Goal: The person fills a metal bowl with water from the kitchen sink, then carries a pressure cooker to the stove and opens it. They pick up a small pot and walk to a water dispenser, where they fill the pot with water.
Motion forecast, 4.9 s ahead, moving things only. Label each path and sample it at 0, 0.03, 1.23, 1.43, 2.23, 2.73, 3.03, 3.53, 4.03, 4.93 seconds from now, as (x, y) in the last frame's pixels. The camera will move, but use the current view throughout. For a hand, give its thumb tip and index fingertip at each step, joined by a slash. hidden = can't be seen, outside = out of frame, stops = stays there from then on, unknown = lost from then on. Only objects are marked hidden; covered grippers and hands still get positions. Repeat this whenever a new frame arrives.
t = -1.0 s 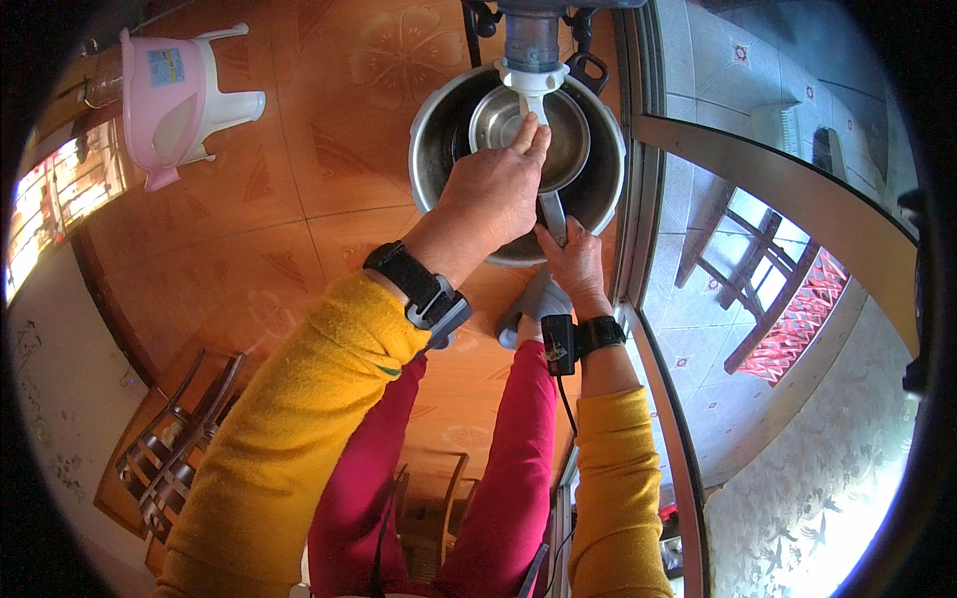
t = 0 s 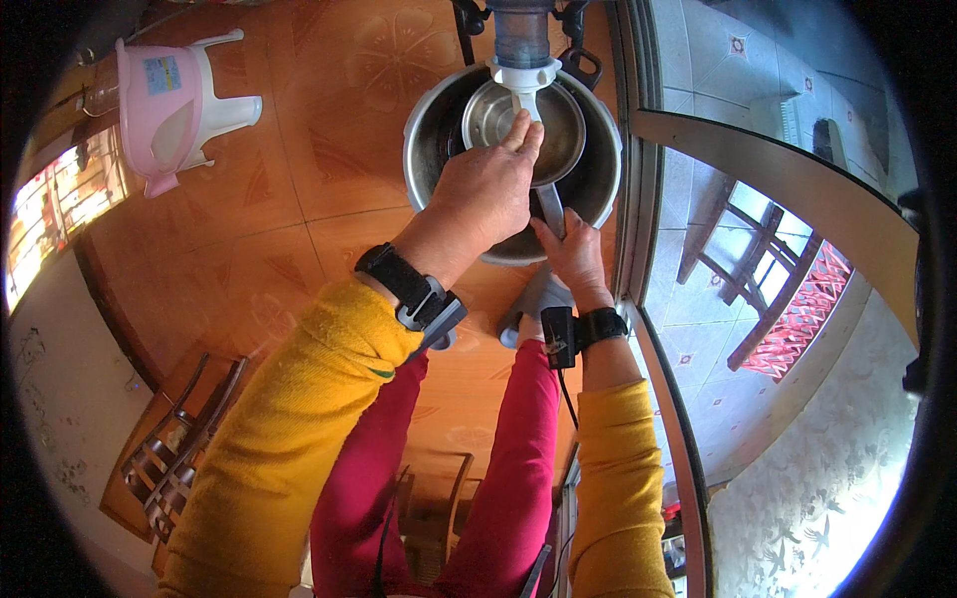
small steel pot with long handle: (525, 135) (525, 135) (523, 133) (521, 134) (569, 152) (537, 139) (515, 137) (522, 143) stops
right hand: (533, 224)/(555, 233) (533, 224)/(555, 233) (531, 224)/(553, 230) (532, 224)/(554, 230) (540, 238)/(557, 231) (535, 224)/(540, 226) (537, 222)/(529, 236) (532, 233)/(539, 245) (528, 234)/(541, 247) (532, 234)/(551, 243)

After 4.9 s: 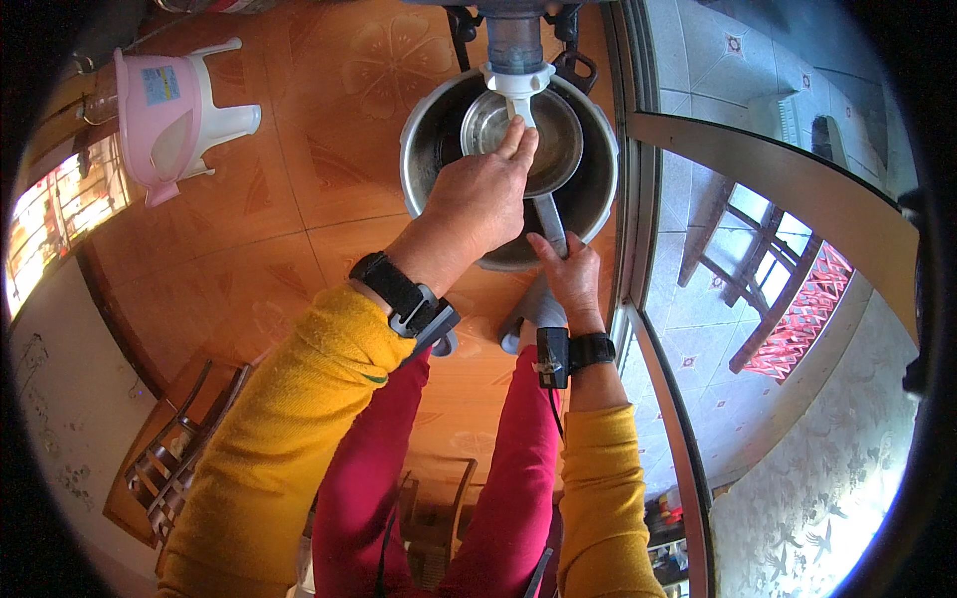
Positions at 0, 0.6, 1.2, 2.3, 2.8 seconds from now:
left hand: (503, 194)/(524, 130) (503, 191)/(524, 127) (503, 195)/(524, 128) (507, 188)/(527, 126) (416, 238)/(397, 210)

